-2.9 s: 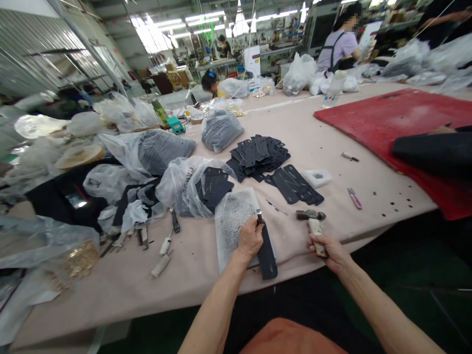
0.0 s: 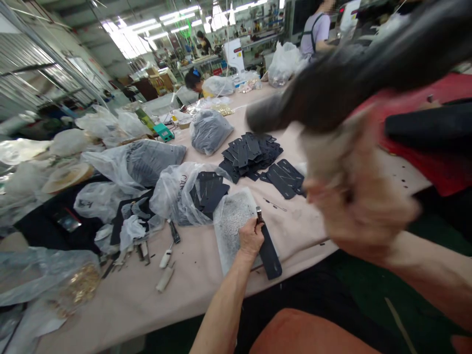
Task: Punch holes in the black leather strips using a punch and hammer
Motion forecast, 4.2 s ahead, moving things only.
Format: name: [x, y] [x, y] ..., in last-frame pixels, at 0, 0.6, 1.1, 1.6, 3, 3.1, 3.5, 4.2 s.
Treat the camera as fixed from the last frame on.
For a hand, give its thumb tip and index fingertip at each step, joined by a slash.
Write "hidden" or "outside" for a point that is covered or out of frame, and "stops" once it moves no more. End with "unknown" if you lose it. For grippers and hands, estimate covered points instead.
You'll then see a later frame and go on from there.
metal hole punch: [259, 215] [257, 216] [245, 213] [239, 214] [250, 223] stops
black leather strip: [269, 252] [269, 252] [268, 247] [269, 246] [275, 260] [274, 261] [278, 255] [276, 258]
left hand: [259, 224]/[260, 223] [258, 224]/[260, 224] [253, 221]/[254, 222] [249, 219]/[250, 220] [264, 229]/[263, 230] [265, 228]/[263, 231] [265, 228]/[262, 231] [265, 228]/[259, 233]

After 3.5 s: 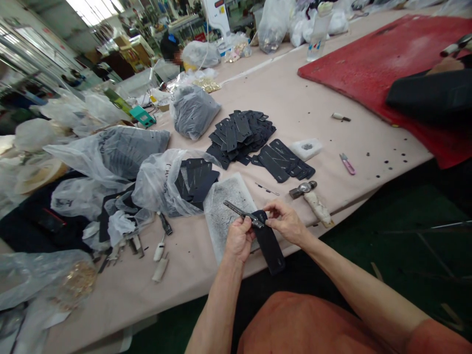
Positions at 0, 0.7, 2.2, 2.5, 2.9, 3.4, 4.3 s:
metal hole punch: [242, 213] [241, 215] hidden [233, 217] [227, 212] [230, 201] [232, 211]
black leather strip: [268, 244] [267, 247] [266, 243] [263, 242] [262, 233] stops
right hand: [269, 222]/[265, 212] [269, 225]/[265, 224] [270, 228]/[271, 230] [263, 222]/[263, 223] [254, 210]/[252, 211] [256, 206]/[255, 208] [261, 227]/[264, 224]

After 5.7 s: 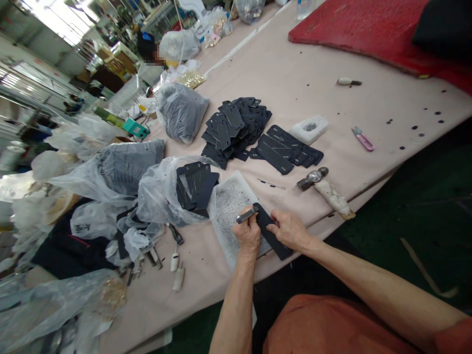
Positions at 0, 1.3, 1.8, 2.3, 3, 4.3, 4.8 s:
ball-peen hammer with wrapped handle: [325, 191] [325, 191] [318, 194] [245, 209] [248, 204] [313, 207] [313, 207]
metal hole punch: [247, 214] [248, 207] [253, 206] [253, 208] [253, 205] [237, 212] [228, 216]
left hand: [253, 214]/[253, 209] [253, 211]/[253, 208] [254, 211]/[255, 210] [254, 212]/[255, 212] [254, 212]/[255, 210] [247, 213]/[249, 208] [241, 217]/[244, 217]
right hand: [270, 227]/[274, 224] [285, 213]/[288, 204] [313, 201]/[318, 198] [272, 214]/[243, 192] [279, 216]/[244, 196] [265, 222]/[260, 211] [268, 225]/[265, 217]

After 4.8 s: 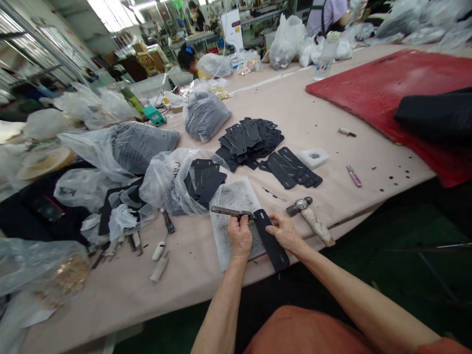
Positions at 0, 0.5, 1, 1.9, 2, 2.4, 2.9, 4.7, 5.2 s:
metal hole punch: [231, 212] [239, 214] [229, 213] [233, 212] [234, 214] [237, 217] [238, 220] hidden [229, 210]
black leather strip: [271, 240] [267, 237] [262, 230] [260, 227] [261, 232] [268, 236] [270, 240] [249, 242] [261, 220]
left hand: [244, 216]/[245, 217] [252, 218]/[254, 216] [243, 213]/[243, 213] [244, 214]/[243, 215] [247, 216]/[244, 218] [252, 220]/[248, 221] [253, 222]/[250, 222] unknown
right hand: [267, 229]/[264, 222] [266, 227]/[259, 217] [268, 235]/[264, 230] [273, 239]/[269, 237] [272, 239]/[267, 236] [266, 224]/[261, 218] [269, 224]/[261, 214] [250, 254]/[246, 242] [265, 215]/[265, 214]

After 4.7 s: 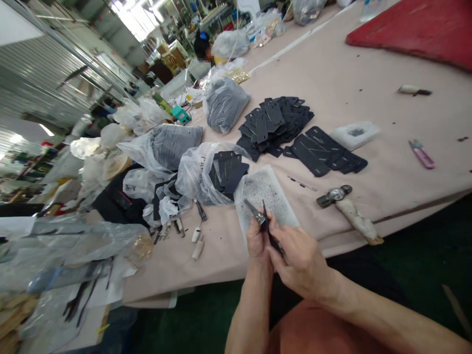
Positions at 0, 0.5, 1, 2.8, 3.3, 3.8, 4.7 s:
metal hole punch: hidden [252, 200] [257, 205] [208, 285] [215, 302] [213, 308] [207, 314]
black leather strip: [271, 234] [287, 209] stops
thin metal pick: [308, 188] [308, 188] [308, 188] [309, 182] [215, 298] [210, 302] [210, 310]
right hand: [273, 247]/[268, 234] [291, 204]/[291, 203] [284, 213]/[279, 208] [312, 186]/[313, 186] [208, 310]/[210, 303] [202, 316]/[205, 311] [207, 315]/[208, 318]

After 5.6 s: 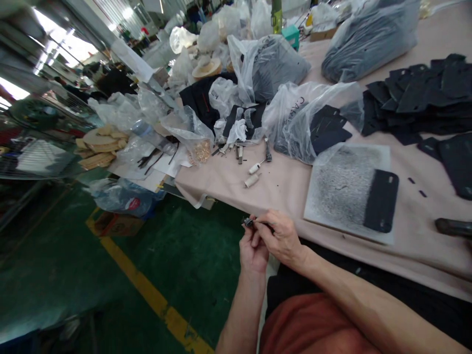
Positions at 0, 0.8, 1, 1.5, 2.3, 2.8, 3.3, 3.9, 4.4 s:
thin metal pick: [262, 223] [275, 222] [269, 222] [275, 221] [283, 210] [270, 222] [271, 223] [270, 224] [270, 220]
right hand: [259, 223]/[256, 226] [272, 222]/[268, 227] [266, 222]/[266, 227] [274, 222]/[270, 226] [278, 215]/[276, 219] [277, 225]/[276, 229] [283, 227]/[281, 232] [278, 228]/[274, 231] [283, 227]/[277, 228]

